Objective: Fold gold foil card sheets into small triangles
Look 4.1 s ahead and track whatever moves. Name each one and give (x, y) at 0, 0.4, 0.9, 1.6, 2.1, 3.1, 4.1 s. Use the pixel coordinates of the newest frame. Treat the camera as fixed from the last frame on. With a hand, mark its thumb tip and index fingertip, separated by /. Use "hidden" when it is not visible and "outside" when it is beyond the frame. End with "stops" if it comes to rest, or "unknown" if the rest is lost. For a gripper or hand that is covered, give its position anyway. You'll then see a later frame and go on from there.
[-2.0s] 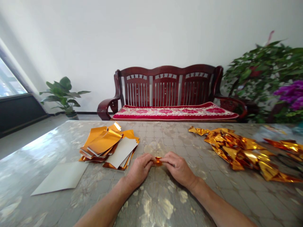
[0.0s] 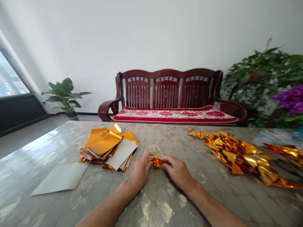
left hand: (152, 161)/(155, 157) (151, 162)/(153, 165) (150, 162)/(155, 163) (150, 164)/(153, 167) (151, 164)/(154, 167) (154, 167)/(156, 169) (154, 163)/(156, 166)
right hand: (164, 164)/(159, 161) (164, 162)/(159, 159) (164, 162)/(158, 160) (163, 163)/(158, 162) (162, 163)/(156, 162) (161, 165)/(155, 167) (160, 163)/(153, 161)

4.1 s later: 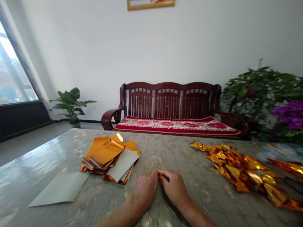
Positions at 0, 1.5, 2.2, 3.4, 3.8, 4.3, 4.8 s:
left hand: (155, 176)/(157, 180) (153, 175)/(157, 174) (151, 174)/(155, 177) (152, 176)/(155, 175) (156, 177)/(157, 180) (154, 181)/(157, 183) (155, 183)/(158, 185)
right hand: (162, 176)/(155, 174) (164, 175)/(161, 176) (165, 174)/(162, 177) (163, 175)/(158, 176) (162, 177)/(156, 175) (161, 179)/(155, 181) (161, 181)/(154, 180)

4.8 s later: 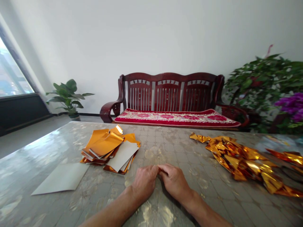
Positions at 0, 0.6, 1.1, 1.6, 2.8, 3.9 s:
folded gold foil triangle: (157, 166) (157, 166) (157, 164) (157, 164) (178, 150) hidden
left hand: (154, 173)/(157, 174) (153, 165)/(158, 165) (150, 165)/(153, 168) (148, 165)/(151, 166) (153, 167)/(156, 165) (152, 168)/(155, 168)
right hand: (160, 171)/(154, 170) (163, 166)/(158, 169) (163, 166)/(160, 168) (166, 165)/(160, 167) (185, 155)/(182, 152) (269, 158)/(270, 151)

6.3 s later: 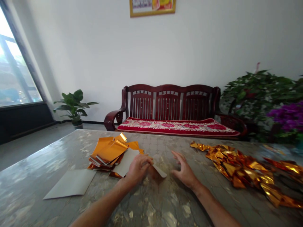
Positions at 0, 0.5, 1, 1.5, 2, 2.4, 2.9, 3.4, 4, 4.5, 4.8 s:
white-backed gold foil sheet: (157, 172) (161, 166) (161, 162) stops
left hand: (149, 163)/(152, 164) (154, 167)/(157, 168) (157, 170)/(161, 172) (156, 168)/(156, 173) (155, 167)/(154, 172) (155, 168)/(153, 172) (156, 167)/(152, 172) (155, 167)/(152, 171) (155, 167)/(151, 171) (155, 167)/(151, 171) (155, 167)/(152, 169)
right hand: (175, 170)/(172, 152) (172, 171)/(166, 172) (170, 171)/(167, 170) (170, 169)/(168, 170) (171, 168)/(170, 171) (171, 169)/(171, 173) (170, 167)/(173, 173) stops

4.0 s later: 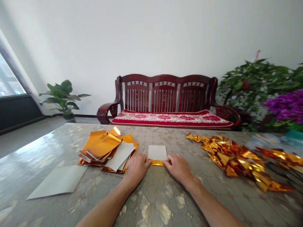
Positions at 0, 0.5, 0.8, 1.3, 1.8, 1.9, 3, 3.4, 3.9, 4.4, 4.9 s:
left hand: (150, 160)/(146, 164) (150, 159)/(146, 164) (150, 160)/(147, 161) (155, 166)/(156, 167) (152, 172)/(154, 170) (150, 172)/(152, 169) (154, 172)/(154, 176) (155, 172)/(155, 175) (158, 169)/(163, 158) (155, 165)/(154, 166) (152, 163)/(151, 168)
right hand: (166, 160)/(169, 165) (167, 161)/(169, 165) (166, 161)/(169, 164) (162, 162)/(161, 165) (163, 165)/(161, 169) (166, 165)/(164, 169) (168, 160)/(168, 160) (163, 163)/(161, 158) (167, 157)/(163, 155) (159, 163)/(158, 164) (162, 164)/(162, 168)

